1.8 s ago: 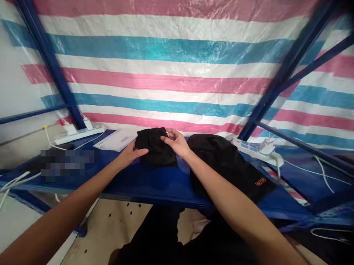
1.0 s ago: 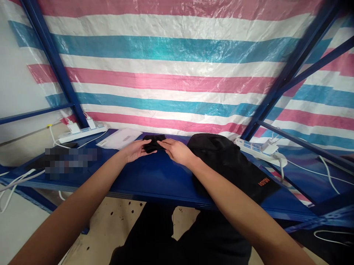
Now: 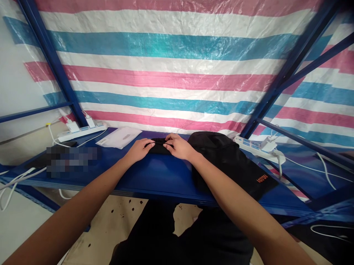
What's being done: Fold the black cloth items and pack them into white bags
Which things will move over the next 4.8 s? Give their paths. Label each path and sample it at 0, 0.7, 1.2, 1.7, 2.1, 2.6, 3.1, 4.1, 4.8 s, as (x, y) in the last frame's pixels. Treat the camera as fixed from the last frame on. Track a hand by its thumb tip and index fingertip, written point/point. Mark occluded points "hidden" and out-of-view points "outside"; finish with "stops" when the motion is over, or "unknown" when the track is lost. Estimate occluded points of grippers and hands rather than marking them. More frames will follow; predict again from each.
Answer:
left hand: (155, 143)/(155, 144) (153, 144)/(155, 145) (157, 144)/(157, 146) (160, 154)/(163, 148) (161, 151)/(163, 147) (160, 152)/(163, 144) (162, 142)/(161, 145) (158, 147)/(160, 141) (127, 140)/(124, 142)
right hand: (165, 146)/(164, 147) (164, 152)/(166, 153) (165, 149)/(163, 147) (164, 146)/(164, 147) (164, 157)/(162, 147) (164, 150)/(162, 149) (166, 141)/(164, 143) (162, 151)/(159, 144) (164, 149)/(165, 140)

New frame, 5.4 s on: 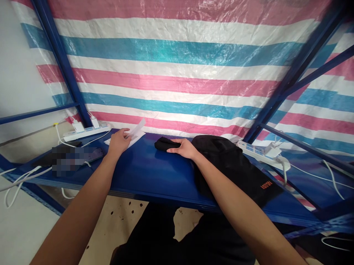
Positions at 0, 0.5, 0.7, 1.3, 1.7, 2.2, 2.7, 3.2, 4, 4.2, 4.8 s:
black cloth item: (166, 145) (164, 148) (162, 151) (158, 155) (156, 156) (155, 156) (168, 149) (165, 151) (166, 150) (165, 151) (163, 141)
translucent white bag: (134, 132) (142, 135) (145, 135) (158, 138) (158, 139) (157, 140) (158, 137) (157, 142) (156, 141) (155, 141) (152, 138)
left hand: (131, 137)/(130, 131) (146, 138)/(138, 136) (149, 140)/(141, 138) (150, 138)/(152, 134) (153, 143)/(151, 137) (154, 144)/(156, 140) (152, 143)/(156, 141) (154, 145)/(153, 143) (147, 144)/(150, 141) (146, 142)/(149, 142) (150, 145)/(157, 131)
right hand: (167, 152)/(168, 142) (165, 155)/(164, 143) (163, 159)/(160, 145) (161, 164)/(156, 149) (160, 165)/(152, 148) (160, 165)/(152, 150) (172, 156)/(166, 142) (171, 157)/(163, 145) (172, 155)/(163, 144) (170, 156)/(162, 145) (163, 149)/(164, 138)

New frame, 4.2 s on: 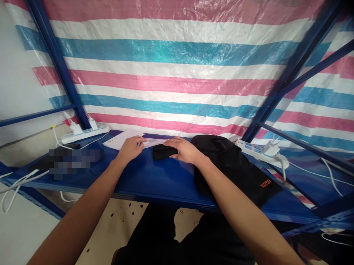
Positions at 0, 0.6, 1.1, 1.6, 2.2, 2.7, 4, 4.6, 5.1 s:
black cloth item: (164, 152) (162, 142) (171, 146) (166, 151) (160, 145) (157, 146) (156, 149) (159, 151) (160, 149)
translucent white bag: (153, 142) (150, 138) (158, 131) (152, 144) (148, 147) (149, 148) (155, 147) (159, 147) (160, 146)
left hand: (144, 143)/(148, 143) (148, 146)/(155, 132) (157, 149)/(164, 135) (158, 154)/(164, 141) (156, 151)/(157, 138) (157, 154)/(158, 139) (156, 141)/(154, 139) (154, 140)/(154, 137) (154, 138)/(153, 140)
right hand: (169, 157)/(161, 146) (161, 149)/(163, 139) (168, 136)/(170, 141) (166, 141)/(162, 151) (168, 150)/(162, 140) (164, 150)/(162, 142) (162, 148)/(162, 146) (169, 139)/(169, 140) (169, 140)/(171, 139)

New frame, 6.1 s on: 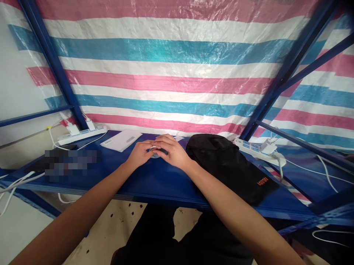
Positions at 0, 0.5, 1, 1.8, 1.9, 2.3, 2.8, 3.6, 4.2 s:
black cloth item: (157, 153) (160, 149) (157, 150) (102, 122) (90, 129) (89, 132) hidden hidden hidden
translucent white bag: (158, 149) (159, 148) (157, 146) (98, 119) (86, 125) (85, 129) stops
black cloth item with orange logo: (229, 164) (229, 164) (229, 164) (229, 164) (229, 164) (229, 164) (224, 164) (154, 162) (157, 160)
left hand: (159, 150)/(162, 148) (156, 146)/(157, 146) (153, 142)/(151, 140) (138, 146)/(142, 146) (139, 145)/(141, 142) unknown
right hand: (155, 152)/(150, 146) (166, 140)/(164, 141) (169, 143)/(169, 139) (113, 109)/(113, 112) (101, 113)/(101, 116) (103, 124)/(105, 119) (186, 148)/(192, 140) (167, 130)/(171, 131) (176, 141)/(178, 134)

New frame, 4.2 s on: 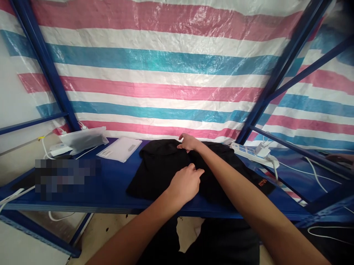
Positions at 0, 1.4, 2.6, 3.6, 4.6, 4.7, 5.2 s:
black cloth item with orange logo: (159, 168) (156, 186) (155, 160) (156, 148) (165, 154) stops
left hand: (200, 178)/(205, 174) (153, 209)/(167, 194) (158, 149)/(160, 149) (153, 150)/(154, 146) (162, 152)/(162, 154) (162, 151)/(162, 154) (160, 151)/(158, 152)
right hand: (177, 147)/(178, 140) (169, 138)/(167, 137) (166, 173)/(157, 158) (162, 165)/(156, 152) (168, 152)/(167, 153) (169, 151)/(165, 149) (168, 157)/(166, 154)

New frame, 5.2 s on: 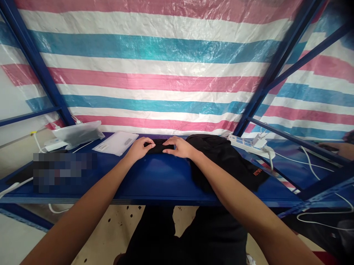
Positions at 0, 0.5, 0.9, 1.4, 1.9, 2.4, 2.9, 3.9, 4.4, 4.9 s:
black cloth item with orange logo: (159, 146) (162, 149) (160, 149) (164, 147) (163, 151) (163, 147) (163, 144) (170, 136) stops
left hand: (155, 144)/(154, 145) (159, 149)/(158, 146) (159, 142)/(156, 147) (159, 147)/(161, 146) (159, 157)/(159, 150) (159, 154)/(160, 144) (161, 152)/(159, 141) (130, 143)/(129, 143) (127, 142)/(127, 143) (125, 138)/(122, 138)
right hand: (163, 150)/(161, 147) (163, 146)/(164, 147) (166, 143)/(161, 144) (161, 151)/(162, 146) (161, 145)/(166, 149) (165, 152)/(160, 142) (161, 152)/(159, 139) (171, 139)/(174, 132) stops

